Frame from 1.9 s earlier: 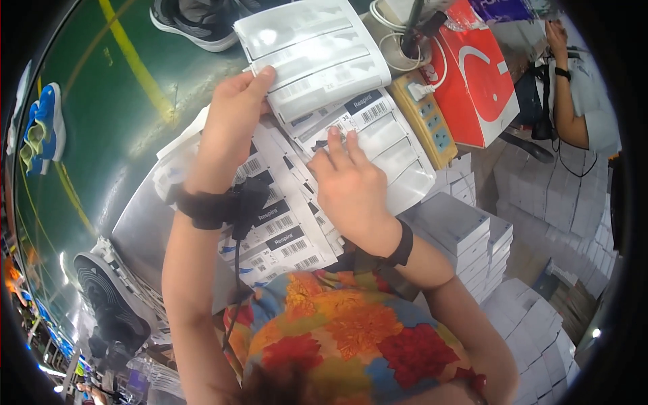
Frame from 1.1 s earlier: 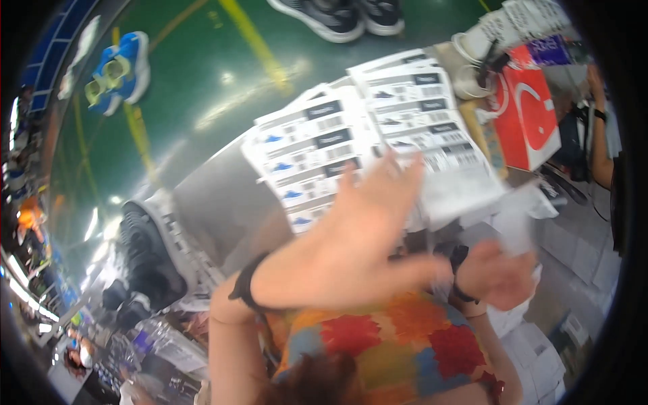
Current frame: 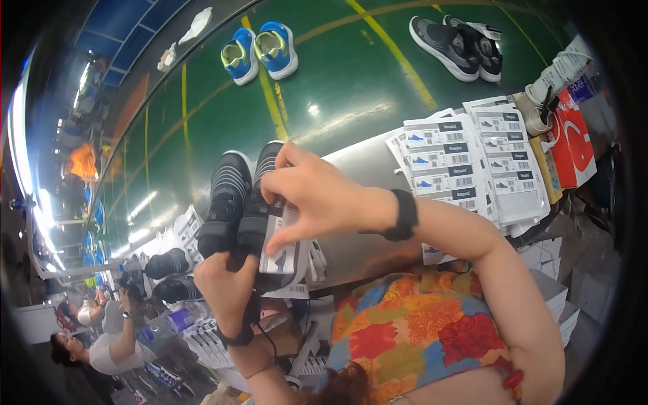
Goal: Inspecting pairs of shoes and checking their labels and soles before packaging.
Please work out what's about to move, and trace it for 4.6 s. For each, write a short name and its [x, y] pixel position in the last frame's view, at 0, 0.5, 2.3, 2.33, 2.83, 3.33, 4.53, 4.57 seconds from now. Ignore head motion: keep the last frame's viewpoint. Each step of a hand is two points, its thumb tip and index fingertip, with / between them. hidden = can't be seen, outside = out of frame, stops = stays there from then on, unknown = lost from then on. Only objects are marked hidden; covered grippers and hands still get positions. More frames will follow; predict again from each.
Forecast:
pair of black sneakers: [248, 208] [440, 193] [584, 150] [584, 149] [578, 136] stops
blue sneaker, left foot: [239, 57] [239, 57] [239, 57] [239, 57] [239, 57] [239, 57] [312, 238] [307, 238]
blue sneaker, right foot: [276, 51] [276, 51] [276, 51] [276, 51] [276, 51] [276, 51] [378, 229] [375, 230]
black-shoe barcode label: [280, 235] [426, 162] [599, 164] [599, 164] hidden hidden hidden hidden
left hand: [250, 258]/[233, 265] [422, 178]/[403, 183] [582, 131]/[577, 120] [582, 131]/[577, 121] [481, 125]/[494, 106] [291, 68]/[272, 49] [313, 234]/[304, 215] [312, 231]/[303, 212]
right hand: [278, 250]/[279, 199] [581, 210]/[585, 194] [560, 254]/[559, 243] [559, 250]/[559, 239] [560, 234]/[558, 224] [514, 213]/[519, 204] [354, 227]/[360, 207] [349, 233]/[351, 209]

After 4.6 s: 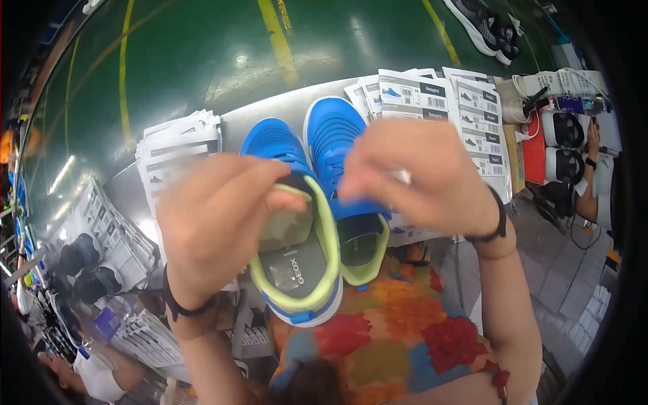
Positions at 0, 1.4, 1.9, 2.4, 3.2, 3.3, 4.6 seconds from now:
blue sneaker, left foot: [287, 223] [277, 148] [284, 169] [258, 142] [239, 19] [237, 24] outside
blue sneaker, right foot: [346, 192] [339, 149] [360, 174] [380, 141] [318, 10] outside outside
blue-shoe barcode label: hidden hidden hidden hidden [429, 154] [429, 154] [493, 187]
left hand: [284, 202]/[272, 172] [265, 211]/[236, 158] [237, 220]/[213, 147] [176, 112]/[161, 85] [205, 24]/[200, 14] [209, 23]/[204, 12] [360, 139]/[400, 129]
right hand: [351, 214]/[357, 176] [376, 192]/[381, 135] [412, 187]/[398, 132] [447, 147]/[445, 114] [373, 32]/[357, 15] [374, 39]/[361, 23] [518, 197]/[513, 193]

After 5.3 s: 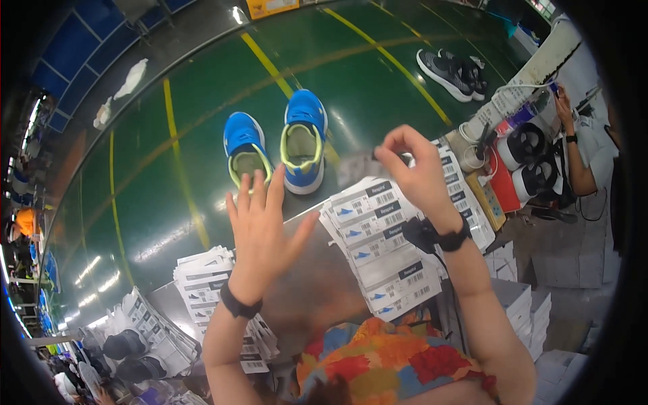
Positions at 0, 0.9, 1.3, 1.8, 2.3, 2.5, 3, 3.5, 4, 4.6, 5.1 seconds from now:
black sneaker, left foot: hidden [156, 371] [152, 379] [61, 338] [196, 328] [205, 326] [204, 352] [204, 352] [209, 331] [198, 346] [201, 344]
black sneaker, right foot: hidden [133, 348] [130, 356] [87, 333] [224, 297] [236, 290] [231, 289] [233, 299] [227, 309] [212, 330] [210, 327]
blue-shoe barcode label: [359, 167] [291, 109] stops
left hand: [307, 216]/[286, 172] [113, 319]/[93, 324] [113, 345]/[113, 356] [104, 349]/[79, 331] [211, 356]/[211, 348] [230, 359]/[236, 348] unknown
right hand: [370, 156]/[380, 154] [433, 158]/[435, 132] [304, 296]/[287, 272] [201, 330]/[205, 314] [227, 286]/[221, 254] [245, 319]/[235, 261] [242, 306]/[229, 260] [245, 309]/[233, 267] [241, 314]/[219, 303] [181, 304]/[189, 297] [193, 308]/[199, 302]

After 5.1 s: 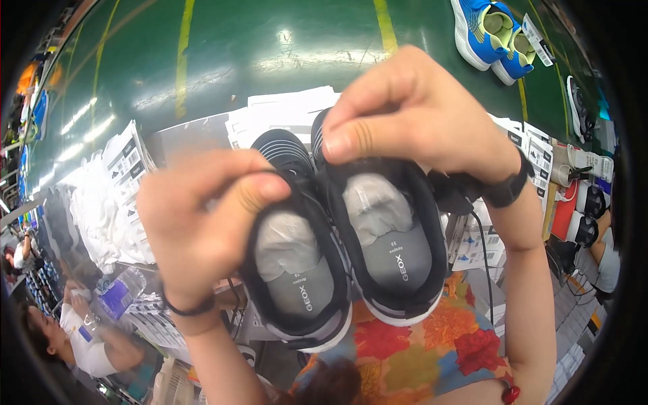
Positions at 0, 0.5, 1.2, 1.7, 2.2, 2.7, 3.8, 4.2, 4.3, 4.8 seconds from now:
black sneaker, left foot: [294, 243] [306, 227] [270, 273] [271, 228] [220, 181] hidden hidden hidden hidden hidden
black sneaker, right foot: [383, 223] [389, 212] [455, 263] [418, 246] [337, 182] [315, 183] stops
sheet of black-shoe labels: [537, 172] [537, 172] [537, 172] [537, 172] [537, 172] [537, 172] [554, 151] [533, 220] stops
empty label backing sheet: hidden hidden hidden hidden hidden hidden [532, 212] [564, 272] [574, 285] hidden
nearly empty label backing sheet: hidden hidden hidden hidden hidden hidden [536, 155] [545, 168] [536, 216] [524, 186]
left hand: [279, 188]/[268, 178] [299, 266]/[283, 212] [256, 276]/[183, 246] [255, 254]/[215, 240] [208, 222]/[189, 184] [471, 244]/[508, 206] [535, 147]/[521, 144] [534, 183]/[531, 164] [539, 232]/[553, 187] [528, 176]/[521, 171]
right hand: [330, 168]/[336, 159] [425, 231]/[391, 193] [476, 254]/[484, 169] [395, 279]/[368, 230] [363, 228]/[365, 170] [510, 235]/[526, 226] [520, 258]/[523, 245] [555, 332]/[558, 328] [547, 340]/[550, 338] [529, 231]/[540, 218]

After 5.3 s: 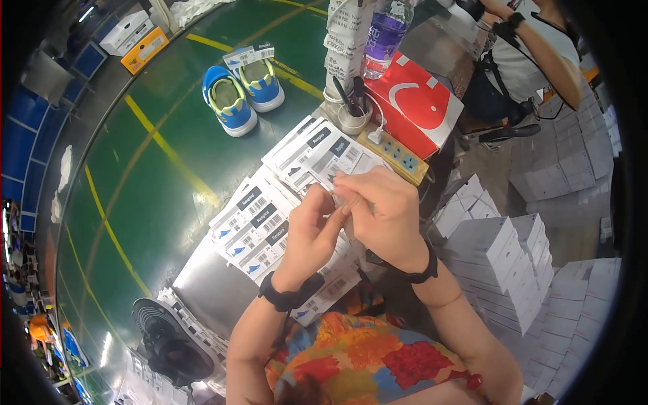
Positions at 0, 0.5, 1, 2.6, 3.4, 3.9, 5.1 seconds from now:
black sneaker, left foot: hidden hidden hidden [455, 92] [407, 76] stops
black sneaker, right foot: [172, 341] [172, 341] [172, 341] [477, 151] [439, 105] stops
black-shoe barcode label: [332, 160] [479, 144] [220, 341] [504, 142] hidden hidden hidden
nearly empty label backing sheet: [354, 177] [356, 187] [364, 204] [364, 204] [340, 191] [312, 194] [461, 190]
left hand: [346, 208]/[337, 208] [326, 191]/[313, 185] [149, 361]/[217, 332] [433, 210]/[437, 170] [336, 226]/[329, 215] [294, 211]/[299, 218] [327, 258]/[326, 246]
right hand: [348, 188]/[347, 183] [491, 163]/[483, 158] [239, 317]/[236, 289] [458, 255]/[461, 249] [353, 255]/[368, 229] [334, 262]/[341, 241] [479, 243]/[475, 231]

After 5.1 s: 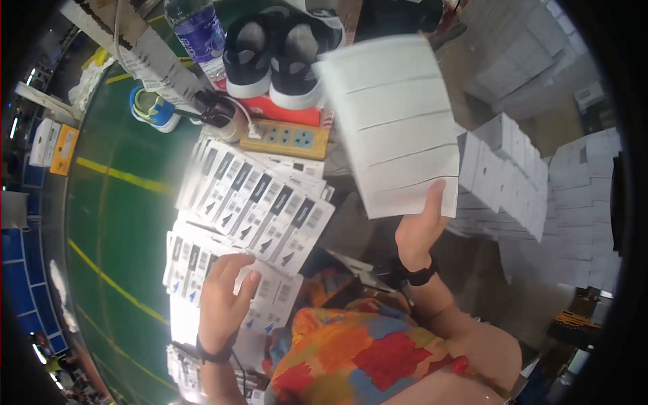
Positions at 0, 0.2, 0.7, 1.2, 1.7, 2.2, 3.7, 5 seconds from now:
nearly empty label backing sheet: [393, 127] [435, 125] hidden hidden hidden hidden hidden hidden
left hand: [257, 272]/[253, 260] [266, 282]/[257, 265] outside outside [234, 370]/[225, 344] [216, 279]/[232, 261] [179, 274]/[208, 293] [196, 278]/[213, 287]
right hand: [432, 184]/[424, 170] [433, 163]/[438, 155] [376, 157]/[378, 145] [220, 246]/[209, 250] [162, 263]/[163, 272] [172, 250]/[172, 255] [156, 256]/[158, 266] [159, 246]/[162, 259]

